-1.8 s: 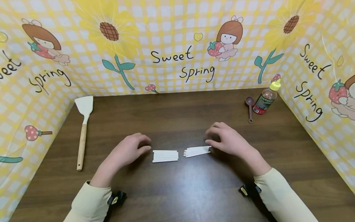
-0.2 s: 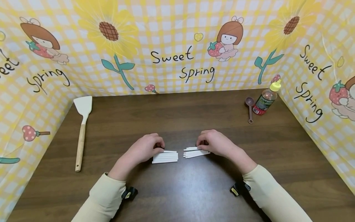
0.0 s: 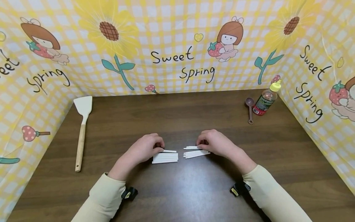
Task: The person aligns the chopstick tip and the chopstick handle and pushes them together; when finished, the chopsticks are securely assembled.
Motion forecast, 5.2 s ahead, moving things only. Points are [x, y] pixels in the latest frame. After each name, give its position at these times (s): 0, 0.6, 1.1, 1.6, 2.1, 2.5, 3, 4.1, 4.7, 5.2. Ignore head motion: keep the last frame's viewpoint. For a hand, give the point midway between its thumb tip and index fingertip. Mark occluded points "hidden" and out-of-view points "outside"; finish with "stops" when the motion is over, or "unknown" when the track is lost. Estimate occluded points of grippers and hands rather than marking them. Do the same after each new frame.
white chopstick handle: [166, 151] [165, 149] [165, 148] [165, 148] [165, 147] [164, 140] [166, 134] [167, 133] [171, 137] [173, 138]
white chopstick tip: [196, 147] [195, 146] [195, 147] [194, 144] [196, 143] [197, 135] [194, 130] [191, 135] [188, 137] [187, 138]
left hand: [157, 149] [157, 148] [157, 147] [157, 147] [158, 147] [156, 140] [161, 135] [163, 135] [167, 137] [168, 139]
right hand: [192, 147] [191, 144] [190, 146] [189, 143] [192, 142] [192, 135] [189, 131] [184, 136] [183, 137] [182, 138]

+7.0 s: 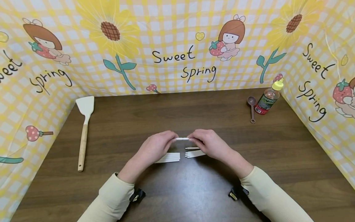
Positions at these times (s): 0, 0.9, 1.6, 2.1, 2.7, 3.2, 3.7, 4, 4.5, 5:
white chopstick handle: [177, 139] [177, 139] [178, 140] [178, 140] [178, 140] [178, 141] [174, 139] [171, 137] [163, 132] [162, 128]
white chopstick tip: [188, 139] [188, 139] [188, 140] [188, 140] [188, 140] [188, 141] [192, 138] [191, 137] [185, 128] [183, 125]
left hand: [171, 140] [171, 140] [171, 140] [171, 140] [172, 141] [172, 141] [171, 141] [168, 138] [159, 132] [158, 128]
right hand: [183, 140] [183, 140] [183, 141] [183, 140] [183, 141] [183, 141] [184, 139] [186, 137] [193, 131] [195, 139]

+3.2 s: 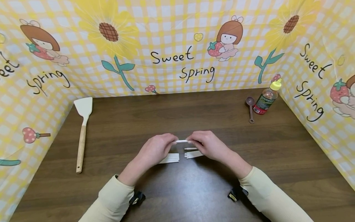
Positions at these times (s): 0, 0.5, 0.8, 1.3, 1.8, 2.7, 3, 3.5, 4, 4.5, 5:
white chopstick handle: [177, 141] [173, 140] [170, 138] [162, 133] [161, 129] stops
white chopstick tip: [187, 141] [191, 138] [190, 137] [184, 129] [182, 126] stops
left hand: [171, 142] [170, 141] [167, 138] [158, 133] [157, 129] [156, 125] [156, 126] [165, 143] [163, 152] stops
right hand: [182, 142] [183, 140] [185, 138] [192, 131] [194, 140] [192, 145] stops

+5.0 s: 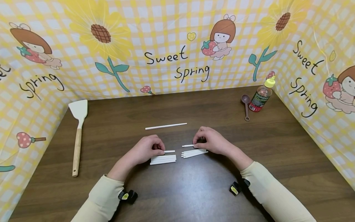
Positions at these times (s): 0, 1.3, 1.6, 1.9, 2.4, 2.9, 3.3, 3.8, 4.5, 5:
white chopstick handle: [165, 152] [162, 138] [163, 138] [163, 137] [165, 140] [168, 141] [169, 142] [171, 143] stops
white chopstick tip: [192, 146] [193, 133] [192, 136] [192, 137] [189, 138] [188, 140] [186, 141] stops
left hand: [158, 151] [156, 138] [158, 138] [158, 138] [161, 140] [163, 142] [164, 143] [166, 144] stops
right hand: [188, 145] [187, 133] [186, 136] [185, 137] [183, 138] [182, 140] [181, 142] stops

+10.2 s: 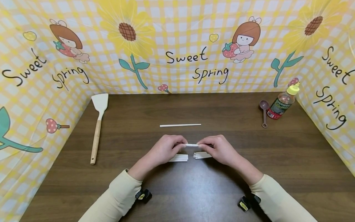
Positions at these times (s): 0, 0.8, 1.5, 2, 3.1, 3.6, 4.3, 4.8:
white chopstick handle: [187, 145] [187, 145] [185, 144] [181, 141] [171, 133] [167, 131] stops
white chopstick tip: [197, 146] [198, 145] [197, 145] [199, 142] [191, 131] [188, 129] stops
left hand: [181, 145] [181, 145] [179, 144] [176, 141] [163, 133] [160, 130] stops
right hand: [192, 146] [192, 146] [191, 145] [192, 143] [197, 134] [196, 135] stops

